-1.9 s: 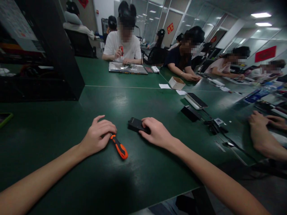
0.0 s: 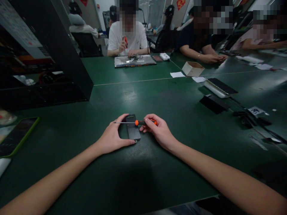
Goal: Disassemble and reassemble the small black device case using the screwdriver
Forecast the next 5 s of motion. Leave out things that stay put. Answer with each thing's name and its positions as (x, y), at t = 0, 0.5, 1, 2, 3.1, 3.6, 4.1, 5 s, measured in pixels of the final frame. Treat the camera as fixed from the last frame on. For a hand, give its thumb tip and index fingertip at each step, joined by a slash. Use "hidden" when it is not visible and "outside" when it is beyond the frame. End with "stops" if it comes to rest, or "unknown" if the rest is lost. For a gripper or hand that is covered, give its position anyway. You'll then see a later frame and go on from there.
orange and black screwdriver: (139, 123) (137, 126) (136, 129) (158, 119) (136, 116) (136, 126) (136, 119) (138, 120)
left hand: (134, 141)/(129, 113) (135, 148)/(131, 112) (135, 145)/(134, 113) (132, 135)/(132, 122) stops
right hand: (144, 119)/(144, 120) (142, 121)/(142, 123) (140, 125)/(141, 126) (159, 109)/(166, 110) (128, 116)/(130, 113) (136, 129)/(133, 131) (136, 116)/(124, 116) (139, 120)/(126, 115)

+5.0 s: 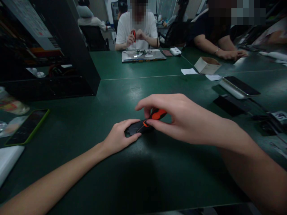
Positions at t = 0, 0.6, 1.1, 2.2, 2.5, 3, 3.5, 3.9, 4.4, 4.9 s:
orange and black screwdriver: (150, 119) (149, 121) (150, 119) (158, 108) (158, 108) (156, 109) (154, 110) (155, 113) (154, 114) (155, 112)
right hand: (150, 119)/(136, 113) (147, 122)/(134, 116) (145, 120)/(138, 117) (154, 109)/(148, 100) (154, 108)/(148, 101) (151, 110)/(146, 105) (145, 106)/(143, 103) (156, 113)/(138, 102) (153, 116)/(138, 109) (153, 112)/(139, 105)

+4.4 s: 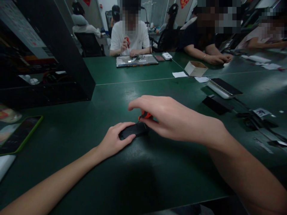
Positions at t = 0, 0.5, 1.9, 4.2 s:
orange and black screwdriver: (143, 116) (145, 114) (146, 115) (164, 129)
small black device case with green circuit board: (134, 131) (134, 131) (133, 130) (132, 140)
black cover plate: (134, 130) (134, 130) (133, 129) (132, 139)
left hand: (134, 135)/(135, 124) (134, 134)/(135, 123) (134, 135)/(135, 123) (139, 145)/(139, 133)
right hand: (143, 118)/(129, 112) (143, 114)/(130, 108) (146, 117)/(131, 109) (166, 132)/(166, 135)

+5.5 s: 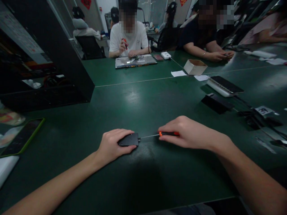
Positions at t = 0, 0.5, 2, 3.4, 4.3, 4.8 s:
orange and black screwdriver: (162, 134) (160, 136) (164, 136) (149, 142) (154, 139) (150, 143)
small black device case with green circuit board: (127, 140) (127, 139) (128, 139) (129, 138) (128, 138) (131, 136)
black cover plate: (127, 139) (128, 138) (128, 138) (129, 137) (128, 137) (131, 135)
left hand: (136, 144)/(134, 133) (136, 145)/(135, 132) (136, 143)/(137, 132) (138, 142)/(135, 131) (137, 141)/(135, 131) (139, 137)/(135, 125)
right hand: (160, 138)/(161, 140) (160, 138)/(166, 142) (165, 140)/(162, 138) (147, 147)/(144, 141) (153, 144)/(154, 141) (160, 157)/(149, 140)

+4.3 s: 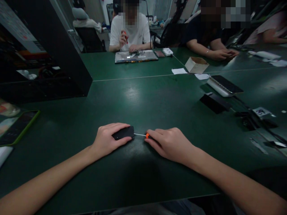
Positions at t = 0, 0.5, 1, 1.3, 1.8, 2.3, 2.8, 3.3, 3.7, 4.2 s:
orange and black screwdriver: (149, 136) (145, 140) (148, 132) (142, 133) (155, 130) (143, 135) (141, 133) (142, 134) (144, 128) (144, 122)
small black device case with green circuit board: (123, 134) (126, 132) (128, 136) (126, 135) (126, 139) (129, 139) (129, 140) (128, 142) (126, 140) (126, 140)
black cover plate: (123, 133) (126, 131) (127, 135) (125, 134) (125, 137) (128, 138) (128, 139) (126, 136) (117, 119) (119, 120)
left hand: (131, 138)/(130, 127) (134, 133)/(131, 122) (134, 140)/(134, 129) (133, 140)/(132, 128) (128, 144)/(130, 132) (130, 147)/(130, 132) (131, 148)/(132, 133) (128, 143)/(129, 132) (118, 115)/(119, 119) (117, 116)/(118, 114)
right hand: (147, 141)/(149, 138) (154, 153)/(144, 136) (151, 135)/(146, 131) (144, 137)/(139, 132) (152, 133)/(151, 129) (145, 138)/(139, 132) (144, 135)/(137, 130) (146, 136)/(138, 131) (147, 131)/(141, 126) (144, 130)/(141, 122)

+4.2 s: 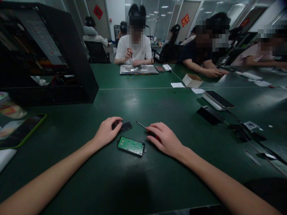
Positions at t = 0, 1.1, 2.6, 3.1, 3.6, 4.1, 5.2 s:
small black device case with green circuit board: (131, 146) (238, 138) (239, 145) stops
black cover plate: (123, 127) (122, 127) (148, 156) (238, 133) (241, 135) (239, 137) hidden
left hand: (122, 123)/(123, 121) (121, 124)/(120, 126) (135, 153)/(140, 148) (135, 148)/(138, 153) stops
right hand: (148, 137)/(145, 130) (234, 140)/(239, 129) (159, 158)/(151, 150) (240, 136)/(240, 131) (240, 140)/(241, 134) (239, 138)/(235, 137) (220, 117)/(223, 116)

